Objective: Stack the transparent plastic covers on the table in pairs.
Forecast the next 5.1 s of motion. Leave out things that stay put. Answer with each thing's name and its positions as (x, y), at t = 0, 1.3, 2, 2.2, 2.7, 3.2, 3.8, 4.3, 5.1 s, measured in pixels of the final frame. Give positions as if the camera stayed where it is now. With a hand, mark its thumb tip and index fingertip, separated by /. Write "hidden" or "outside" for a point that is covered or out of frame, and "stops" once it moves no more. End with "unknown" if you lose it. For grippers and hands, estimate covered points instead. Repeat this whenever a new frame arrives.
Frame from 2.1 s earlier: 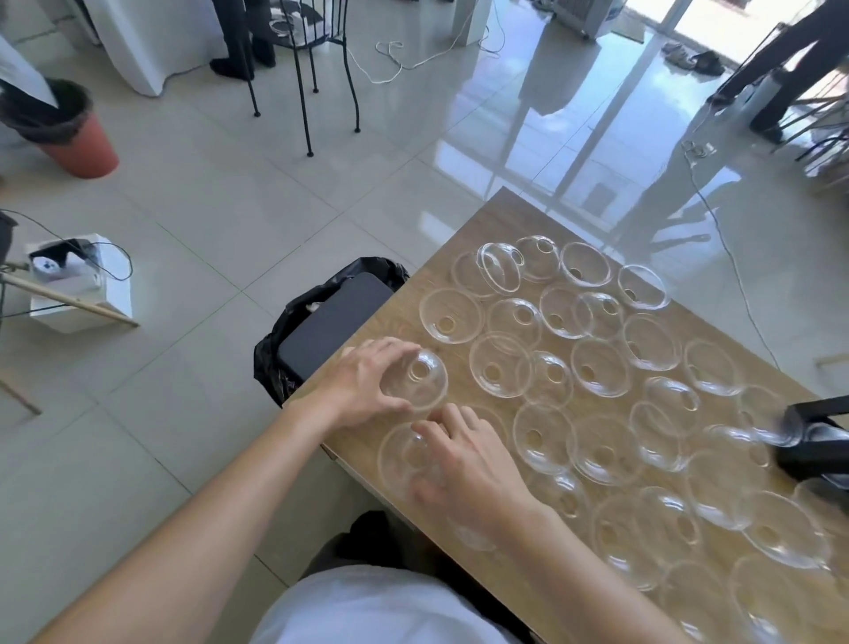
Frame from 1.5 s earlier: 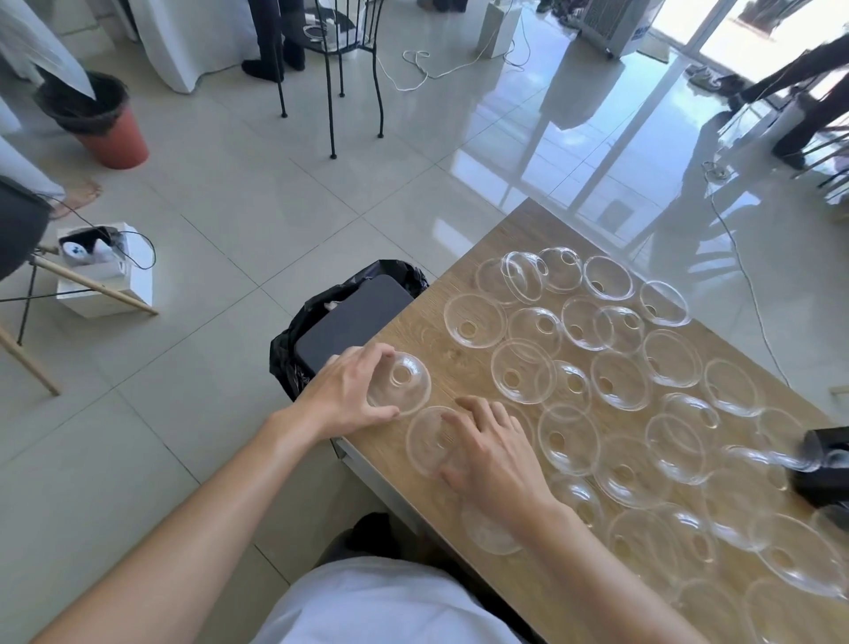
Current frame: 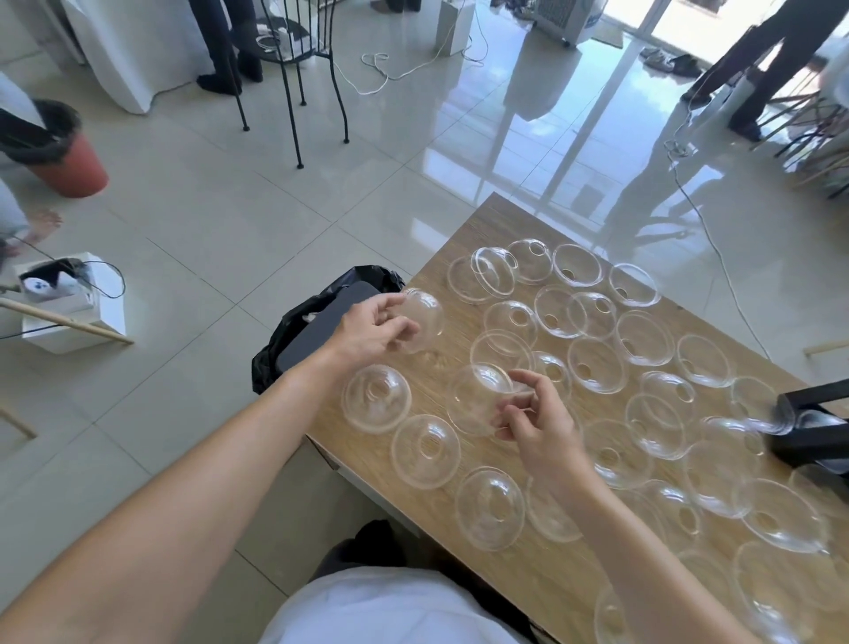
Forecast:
clear plastic dome lid: (426, 451) (426, 451) (426, 451) (429, 447) (440, 437) stops
clear plastic dome lid: (415, 320) (420, 324) (369, 383) (371, 397) (375, 394) hidden hidden hidden hidden
clear plastic dome lid: (480, 398) (465, 388) (424, 451) (428, 446) (440, 441) hidden hidden hidden hidden
clear plastic dome lid: (490, 509) (490, 509) (490, 509) (490, 509) (490, 509) (490, 510) (486, 525) (430, 443) (373, 398)
clear plastic dome lid: (554, 510) (554, 510) (554, 510) (554, 510) (554, 510) (570, 512) (573, 521) (536, 527) (445, 442)
left hand: (406, 321)/(407, 301) (433, 353)/(427, 287) (377, 411)/(379, 333) (382, 435)/(387, 361) (390, 436)/(386, 350) (500, 516)/(505, 452) (492, 565)/(522, 502) (460, 496)/(447, 413) (387, 428)/(391, 369)
right hand: (510, 408)/(506, 376) (459, 427)/(481, 359) (423, 489)/(429, 420) (427, 483)/(434, 414) (461, 465)/(477, 398) (583, 504)/(581, 481) (573, 541)/(557, 480) (525, 550)/(517, 482) (430, 468)/(446, 401)

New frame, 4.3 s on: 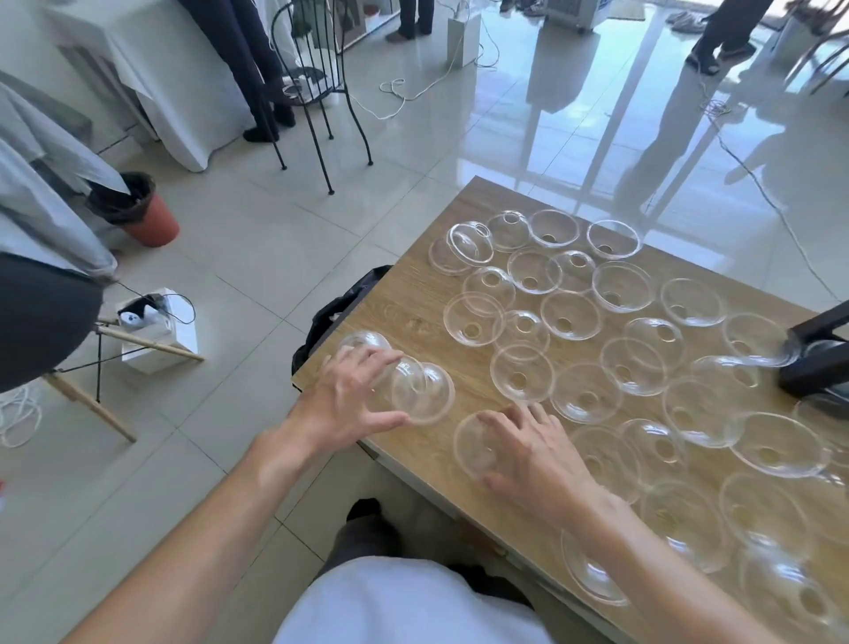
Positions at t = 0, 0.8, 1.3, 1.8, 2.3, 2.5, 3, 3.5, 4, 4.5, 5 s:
clear plastic dome lid: (361, 356) (358, 361) (383, 374) (417, 405) (414, 402) (414, 402) (414, 402) (414, 402) (414, 402) (414, 402) (425, 380)
clear plastic dome lid: (423, 393) (422, 391) (449, 415) (480, 438) (481, 439) (481, 439) (481, 439) (481, 439) (481, 439) (479, 435) (488, 430)
clear plastic dome lid: (395, 385) (361, 361) hidden hidden hidden hidden hidden hidden hidden hidden hidden
clear plastic dome lid: (483, 445) (391, 373) hidden hidden hidden hidden hidden hidden hidden hidden hidden
clear plastic dome lid: (474, 320) (474, 320) (474, 320) (474, 320) (474, 320) (474, 320) (450, 319) (428, 323) (432, 330) (420, 384) (428, 382)
clear plastic dome lid: (521, 373) (521, 373) (521, 373) (521, 373) (521, 373) (517, 371) (510, 363) (487, 367) (493, 375) (479, 433) (488, 428)
left hand: (411, 419)/(401, 354) (364, 378)/(368, 331) (383, 401)/(398, 340) (416, 443)/(437, 372) (444, 344)/(453, 327) (451, 338)/(459, 338) (434, 314)/(443, 294) (433, 350)/(431, 291) (431, 352)/(442, 299) (412, 410)/(433, 350) (426, 410)/(447, 356)
right hand: (482, 472)/(479, 417) (400, 409)/(412, 351) (426, 432)/(440, 379) (456, 459)/(481, 401) (494, 391)/(506, 373) (485, 392)/(497, 372) (529, 371)/(528, 361) (467, 375)/(497, 339) (471, 394)/(503, 341) (456, 450)/(479, 395) (464, 442)/(506, 390)

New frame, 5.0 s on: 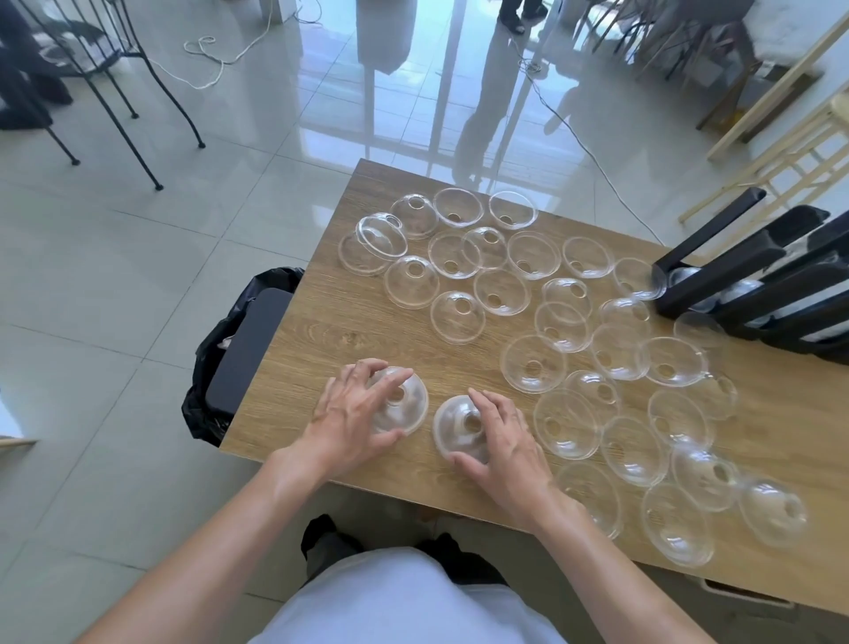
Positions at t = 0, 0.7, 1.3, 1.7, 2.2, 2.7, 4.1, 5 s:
clear plastic dome lid: (464, 429) (485, 426) stops
clear plastic dome lid: (533, 364) (536, 364) (504, 343) (484, 364) (483, 374) (461, 342) hidden hidden
clear plastic dome lid: (566, 424) (564, 417) (540, 400) (539, 401) (534, 402) (503, 407) hidden hidden
clear plastic dome lid: (585, 501) (585, 501) (585, 501) (585, 501) (585, 501) hidden (586, 499) (602, 515)
left hand: (403, 432)/(410, 369) (525, 400)/(531, 372) (500, 356)/(497, 335) (466, 367)/(462, 323) (467, 394)/(513, 357) (451, 369)/(483, 307) (531, 414)/(532, 379) (627, 446)/(620, 443)
right hand: (451, 452)/(474, 386) (545, 447)/(547, 428) (573, 407)/(567, 395) (544, 412)/(568, 381) (526, 424)/(534, 368) (490, 434)/(511, 371) (555, 521)/(573, 490) (640, 538)/(646, 519)

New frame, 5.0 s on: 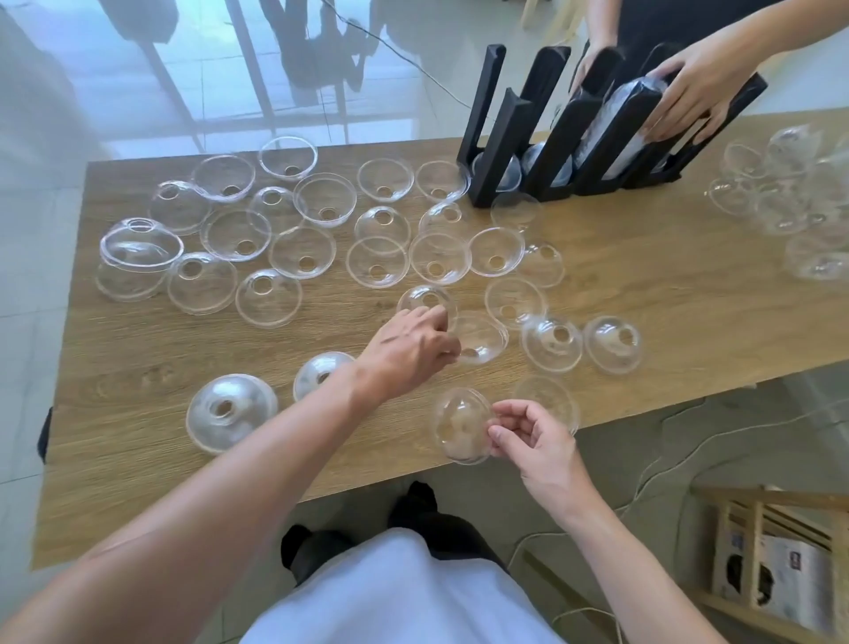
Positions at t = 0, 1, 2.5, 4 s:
clear plastic dome lid: (325, 381) (325, 381) (323, 390) (335, 395)
clear plastic dome lid: (463, 425) (428, 407) (323, 388) hidden
clear plastic dome lid: (475, 337) (338, 320) (220, 418) hidden
clear plastic dome lid: (427, 308) (427, 308) (427, 308) (409, 333)
clear plastic dome lid: (545, 408) (545, 408) (545, 408) (474, 383)
left hand: (458, 354)/(455, 353) (328, 325)/(298, 293) (242, 434)/(216, 374) (411, 355)/(401, 330)
right hand: (494, 431)/(494, 411) (409, 432)/(426, 373) (304, 421)/(308, 352) (486, 395)/(482, 374)

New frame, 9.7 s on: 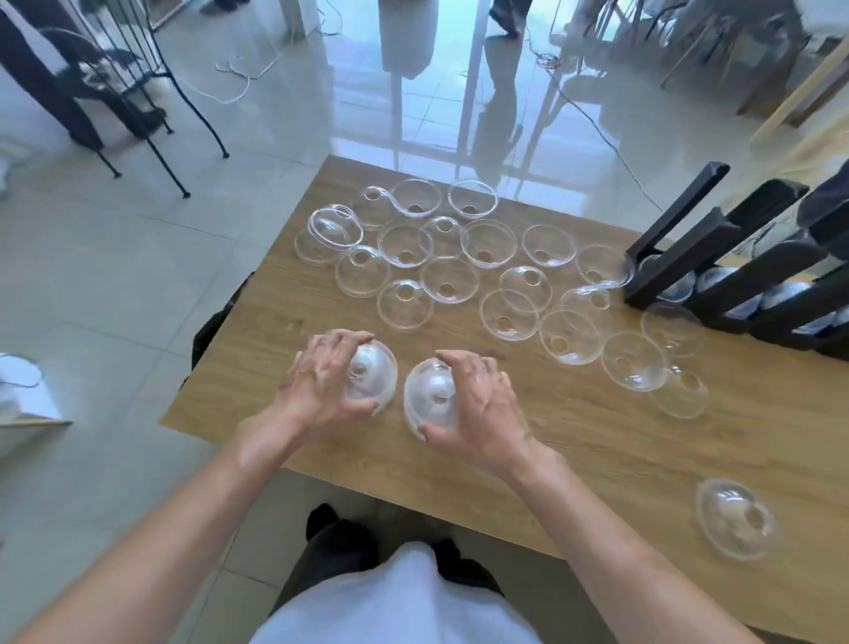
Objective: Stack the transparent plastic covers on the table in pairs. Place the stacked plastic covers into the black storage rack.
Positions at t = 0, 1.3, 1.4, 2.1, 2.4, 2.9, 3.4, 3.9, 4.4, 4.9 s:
clear plastic dome lid: (363, 377) (362, 398) (362, 398) (362, 398) (362, 398) (362, 398) (362, 398) (362, 398) hidden hidden
clear plastic dome lid: (436, 400) (438, 407) (441, 406) (452, 407) (480, 406) (588, 367) (682, 341) (773, 313) (843, 274) outside
left hand: (378, 401)/(371, 334) (411, 422)/(448, 353) (406, 422)/(454, 360) (425, 428)/(455, 369) (444, 418)/(481, 367) (574, 388)/(615, 317) (719, 356)/(745, 294) (807, 314)/(826, 266) outside outside
right hand: (422, 428)/(441, 356) (440, 440)/(488, 397) (434, 437)/(482, 402) (448, 433)/(475, 407) (477, 432)/(507, 411) (603, 393)/(623, 375) (739, 370)/(715, 358) (833, 353)/(825, 358) outside outside

